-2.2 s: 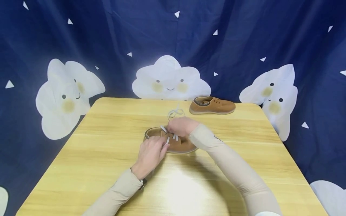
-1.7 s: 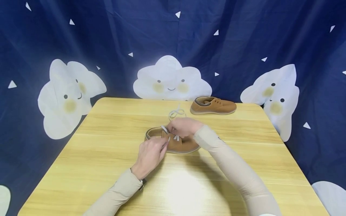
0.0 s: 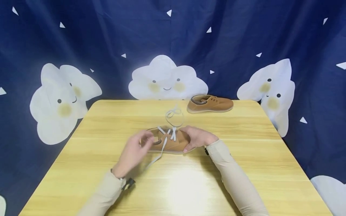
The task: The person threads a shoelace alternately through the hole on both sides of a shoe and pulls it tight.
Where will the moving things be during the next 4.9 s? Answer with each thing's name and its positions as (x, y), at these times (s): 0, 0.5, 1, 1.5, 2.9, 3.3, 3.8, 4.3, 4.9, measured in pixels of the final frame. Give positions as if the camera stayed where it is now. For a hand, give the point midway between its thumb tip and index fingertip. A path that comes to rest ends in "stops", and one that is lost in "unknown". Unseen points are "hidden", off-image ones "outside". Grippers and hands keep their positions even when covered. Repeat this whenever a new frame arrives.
left hand: (153, 137) (147, 124) (152, 122) (149, 116) (164, 121) (165, 127) (164, 127) (165, 127) (161, 127)
right hand: (180, 141) (178, 142) (178, 142) (178, 141) (167, 115) (167, 125) (167, 134) stops

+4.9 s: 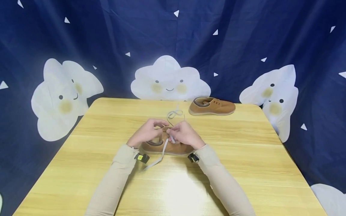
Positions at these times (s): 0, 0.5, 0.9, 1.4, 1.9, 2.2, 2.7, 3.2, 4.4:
white shoelace: (170, 136) (170, 134) (170, 133) (171, 133) (170, 133) (171, 134) (170, 133) (144, 117) (144, 117)
left hand: (164, 128) (162, 121) (158, 111) (156, 119) (168, 123) (166, 125) (162, 127) (147, 123) (148, 142)
right hand: (167, 135) (176, 128) (182, 139) (183, 140) (182, 141) (181, 143) (182, 141) (190, 139) (191, 142)

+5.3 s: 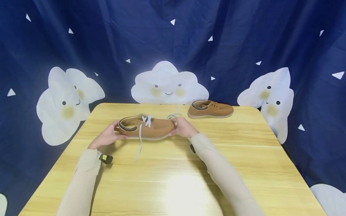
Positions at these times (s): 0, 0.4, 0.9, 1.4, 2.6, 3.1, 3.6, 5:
brown shoe: (210, 110) (210, 110) (210, 110) (210, 110) (210, 110) (210, 110) (210, 111) (210, 136)
left hand: (125, 130) (123, 128) (123, 128) (117, 123) (183, 119) (184, 114) (186, 111) (185, 137)
right hand: (168, 128) (165, 126) (165, 127) (169, 125) (233, 112) (234, 109) (233, 110) (231, 134)

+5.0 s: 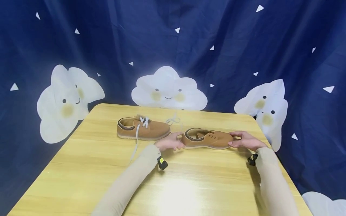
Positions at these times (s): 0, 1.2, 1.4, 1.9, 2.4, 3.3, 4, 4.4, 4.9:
brown shoe: (208, 140) (182, 150) stops
white shoelace: (174, 121) (174, 121) (174, 121) (174, 121) (174, 121) (177, 126) (191, 121) (184, 128) (190, 132)
left hand: (184, 140) (157, 147) (156, 147) (160, 148) (161, 151) (160, 151) (163, 138) (183, 129) (170, 135)
right hand: (228, 139) (204, 155) (204, 155) (196, 129) (180, 124) (185, 119) (193, 102) (184, 116) (201, 126)

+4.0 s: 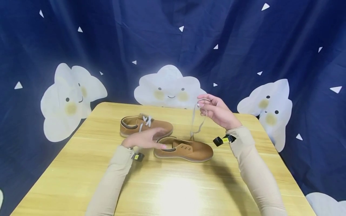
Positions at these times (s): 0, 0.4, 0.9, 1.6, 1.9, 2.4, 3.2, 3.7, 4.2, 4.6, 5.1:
white shoelace: (197, 120) (192, 127) (196, 131) (204, 144) (210, 157) (202, 167) (200, 167) stops
left hand: (166, 138) (187, 128) (174, 135) (171, 139) (182, 148) (183, 152) (187, 141) (189, 142) (190, 143) stops
right hand: (198, 101) (188, 115) (205, 126) (219, 143) (200, 139) (185, 155) (193, 155) (193, 157) (193, 158) (189, 156) (189, 154)

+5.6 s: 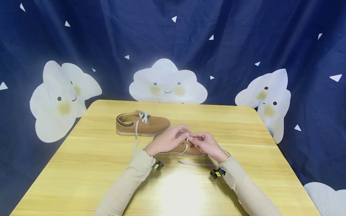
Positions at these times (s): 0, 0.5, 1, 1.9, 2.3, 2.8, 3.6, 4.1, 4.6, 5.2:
white shoelace: (194, 164) (193, 163) (193, 164) (194, 164) (193, 163) (191, 158) (190, 149) (189, 145) (189, 135) (190, 131)
left hand: (189, 135) (187, 139) (186, 135) (189, 132) (187, 129) (182, 134) (179, 141) stops
right hand: (188, 139) (190, 139) (188, 142) (186, 140) (190, 133) (187, 127) (189, 120) (191, 117) (200, 116) (204, 113)

